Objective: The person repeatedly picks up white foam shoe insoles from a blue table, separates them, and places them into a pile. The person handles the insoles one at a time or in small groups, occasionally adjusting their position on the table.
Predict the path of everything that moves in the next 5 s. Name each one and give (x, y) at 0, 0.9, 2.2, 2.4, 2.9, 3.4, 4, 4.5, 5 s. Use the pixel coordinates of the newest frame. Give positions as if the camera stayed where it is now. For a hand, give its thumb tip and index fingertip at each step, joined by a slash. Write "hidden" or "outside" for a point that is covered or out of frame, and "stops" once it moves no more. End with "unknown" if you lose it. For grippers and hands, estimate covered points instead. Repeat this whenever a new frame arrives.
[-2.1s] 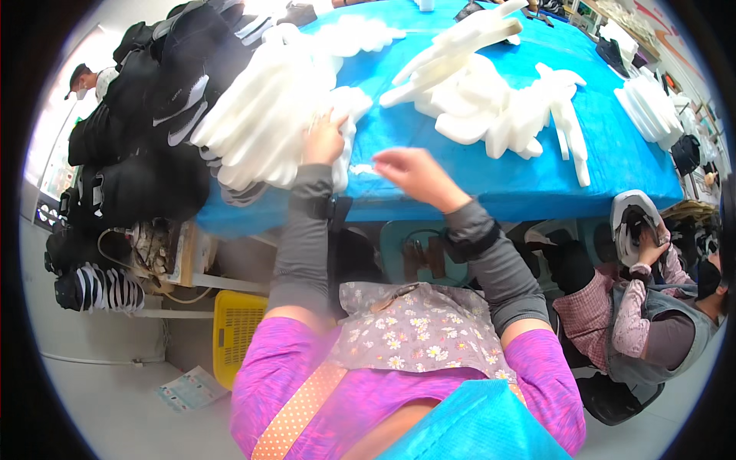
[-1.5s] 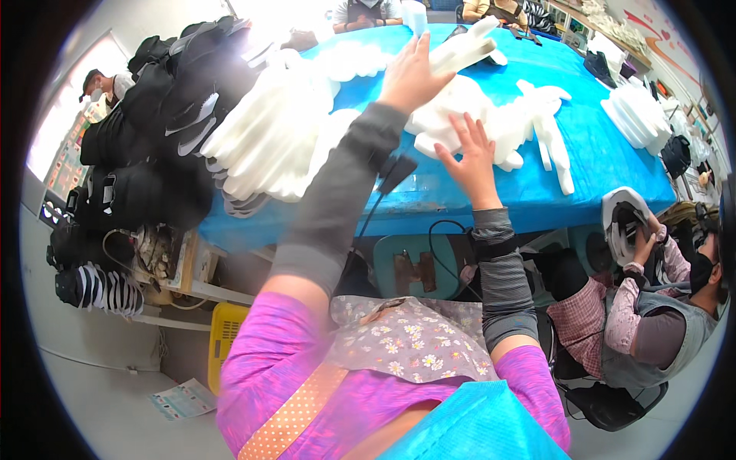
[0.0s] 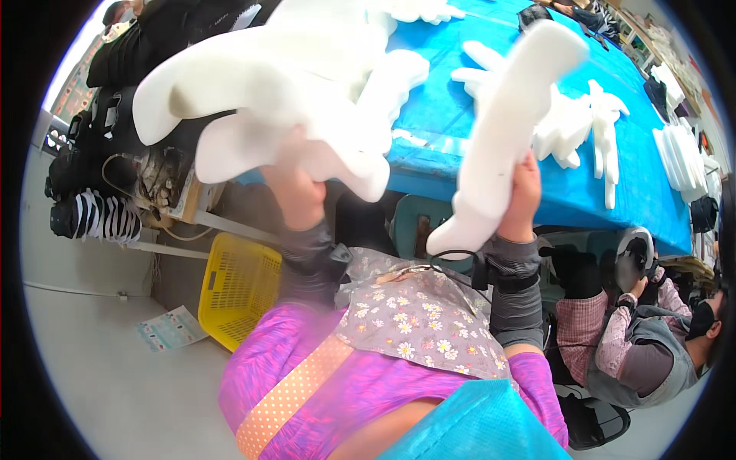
bunch of white foam insoles: (282, 98) (377, 104) (440, 124) (468, 122) (494, 91) (472, 122) (639, 202) (619, 124) (480, 203)
left hand: (311, 143)/(297, 118) (392, 148)/(367, 117) (379, 159)/(430, 152) (321, 123)/(369, 125) (409, 160)/(407, 110) (389, 196)/(416, 138) (330, 135)/(362, 106) (357, 252)/(403, 220) (446, 188)/(478, 135)
right hand: (500, 164)/(495, 129) (449, 208)/(433, 163) (484, 170)/(490, 121) (563, 195)/(531, 130) (511, 137)/(590, 96) (474, 162)/(516, 99) (580, 168)/(608, 156) (588, 162)/(620, 130) (481, 221)/(461, 169)

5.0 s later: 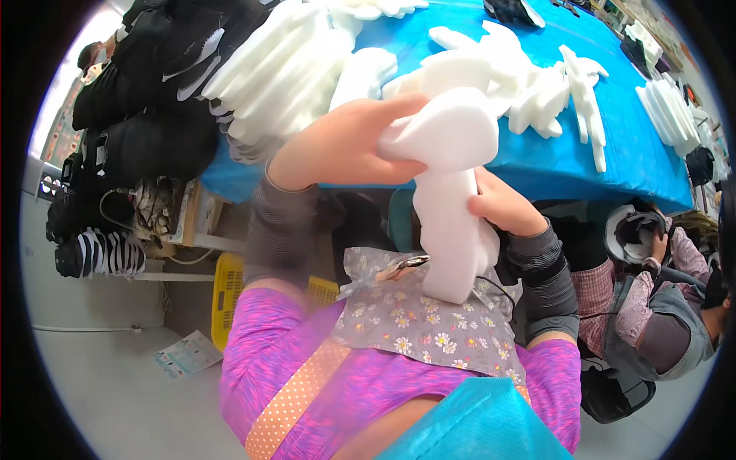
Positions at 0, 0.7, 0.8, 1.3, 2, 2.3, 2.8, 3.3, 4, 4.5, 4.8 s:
bunch of white foam insoles: (451, 178) (504, 117) (432, 127) (431, 121) (348, 56) (339, 56) (347, 59) (339, 73) (338, 61) (335, 61) (342, 63)
pair of white foam insoles: (592, 121) (592, 121) (592, 121) (592, 121) (592, 121) (592, 121) (592, 121) (592, 121) (592, 121) (592, 121) (589, 106)
left hand: (410, 169)/(433, 110) (278, 81)/(313, 55) (378, 110)/(382, 97) (336, 122)/(327, 105) (352, 108)/(328, 60) (343, 74)/(333, 57) (347, 79)/(330, 49) (331, 88)/(313, 52) (324, 83)/(309, 42) (333, 91)/(335, 46) (346, 92)/(346, 48)
right hand: (454, 196)/(431, 150) (491, 142)/(525, 107) (425, 165)/(466, 109) (427, 137)/(454, 105) (357, 74)/(352, 59) (357, 73)/(358, 69) (343, 95)/(354, 71) (329, 111)/(338, 88) (361, 114)/(353, 112) (468, 125)/(460, 119) (579, 91)/(591, 88)

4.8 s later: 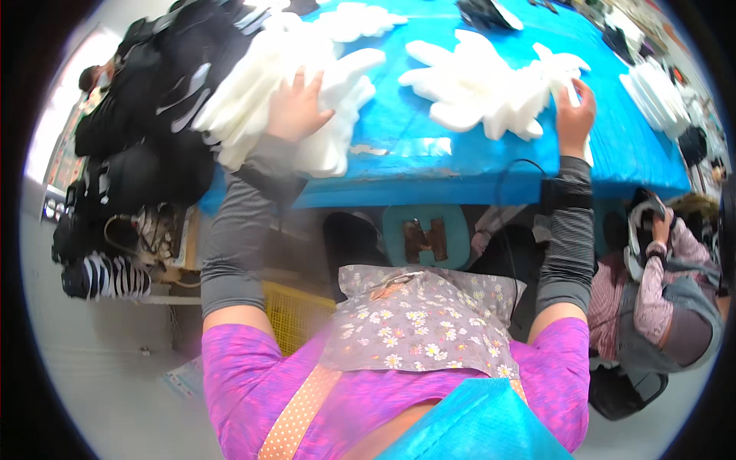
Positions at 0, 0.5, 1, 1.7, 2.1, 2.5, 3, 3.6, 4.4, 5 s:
bunch of white foam insoles: (322, 86) (329, 82) (298, 65) (312, 69) (308, 87) stops
pair of white foam insoles: (572, 101) (573, 99) (583, 87) (589, 103) (612, 119) (499, 131) (399, 120) hidden hidden hidden
white foam insole: hidden hidden hidden hidden hidden (563, 110) (563, 110) (563, 110) (564, 103) (549, 129)
left hand: (328, 115)/(324, 72) (348, 113)/(351, 63) (324, 90)/(298, 47) (355, 96)/(344, 45) (457, 207)/(469, 168) (500, 150)/(493, 99) (452, 159)/(436, 126) (231, 43)/(216, 22) (413, 232)/(439, 191) (519, 106)/(515, 71)
right hand: (561, 87)/(573, 83) (572, 113)/(590, 117) (568, 122)/(580, 121) (568, 125)/(583, 126) (583, 128)/(587, 125) (538, 179)/(517, 148) (446, 203)/(453, 153) (466, 233)/(466, 205) (556, 113)/(583, 106) (553, 126)/(553, 125)

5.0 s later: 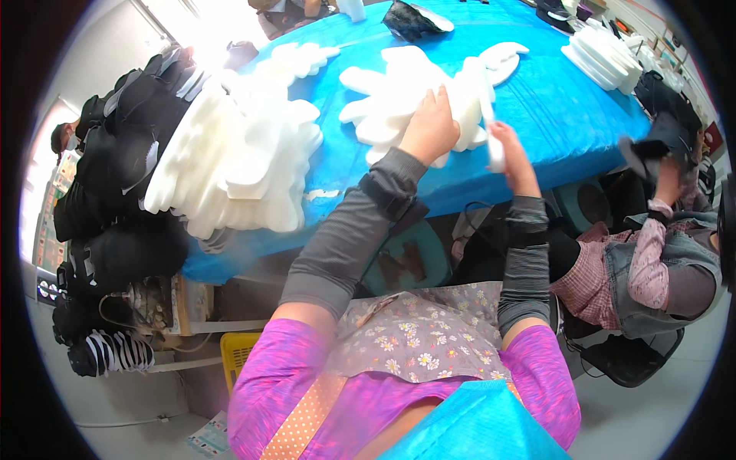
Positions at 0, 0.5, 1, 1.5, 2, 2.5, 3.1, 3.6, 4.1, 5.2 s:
white foam insole: (491, 129) (500, 119) (489, 147) (438, 172) (521, 168) (429, 175) hidden hidden hidden hidden
bunch of white foam insoles: (462, 109) (478, 94) (420, 147) (410, 159) (329, 175) (384, 172) (472, 159) (374, 160) (193, 149) (185, 163)
left hand: (455, 117)/(444, 82) (474, 159)/(457, 118) (422, 214)/(413, 167) (426, 229)/(415, 184) (354, 220)/(351, 185) (376, 218)/(369, 179) (368, 228)/(357, 190) (395, 256)/(365, 191) (240, 156)/(211, 135) (235, 193)/(234, 185)
right hand: (495, 125)/(497, 122) (484, 134)/(493, 124) (473, 186)/(475, 159) (418, 215)/(444, 157) (517, 195)/(496, 163) (393, 250)/(397, 202) (458, 217)/(447, 187) (432, 247)/(422, 173) (394, 242)/(379, 219) (263, 211)/(262, 207)

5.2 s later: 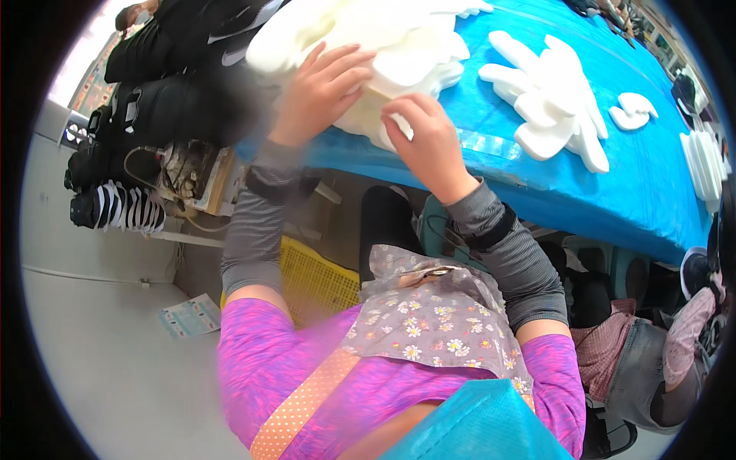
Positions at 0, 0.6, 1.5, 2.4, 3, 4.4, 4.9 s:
small strip of label tape: (377, 94) (380, 76) (390, 89) (403, 104) (393, 95) (337, 156) (510, 221)
left hand: (361, 86)/(365, 76) (376, 85)/(381, 71) (370, 80)/(373, 73) (399, 105)/(393, 97) (401, 105)/(390, 103) (327, 178)/(328, 170) (498, 231)/(493, 229)
right hand: (391, 119)/(394, 115) (386, 88)/(390, 84) (408, 109)/(408, 100) (412, 100)/(403, 105) (407, 91)/(400, 94) (413, 118)/(405, 126) (529, 213)/(508, 217)

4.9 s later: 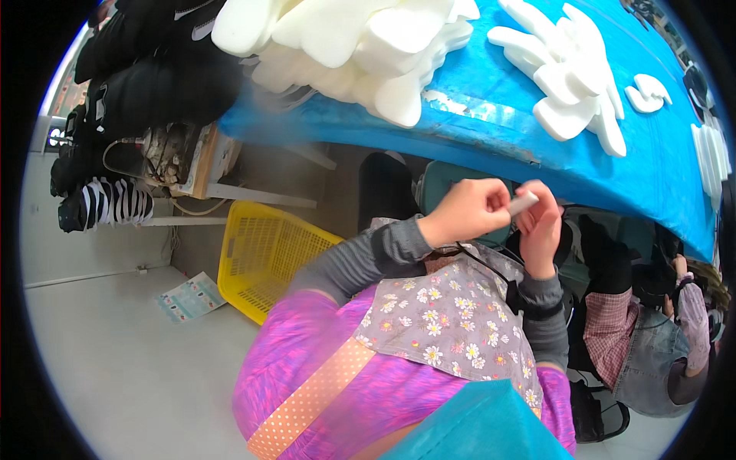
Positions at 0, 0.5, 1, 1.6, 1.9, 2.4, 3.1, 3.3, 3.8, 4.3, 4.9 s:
bunch of white foam insoles: (572, 80) (572, 80) (584, 97) (557, 107) (578, 123) (573, 128) (560, 148) (559, 167) (708, 246) (606, 101) (653, 119)
left hand: (509, 214)/(502, 210) (536, 127)/(534, 100) (573, 118)/(569, 96) (523, 143)/(519, 127) (540, 162)/(538, 131) (518, 177)/(538, 136) (521, 173)/(529, 156) (531, 147)/(537, 137) (546, 151)/(548, 125) (529, 161)/(537, 145) (583, 156)/(586, 139)
right hand: (545, 198)/(520, 199) (538, 334)/(546, 329) (604, 141)/(634, 124) (665, 165)/(667, 139) (568, 148)/(607, 131) (591, 166)/(605, 133) (560, 178)/(577, 158) (580, 178)/(561, 160) (684, 257)/(671, 212) (632, 121)/(618, 96) (680, 132)/(658, 113)

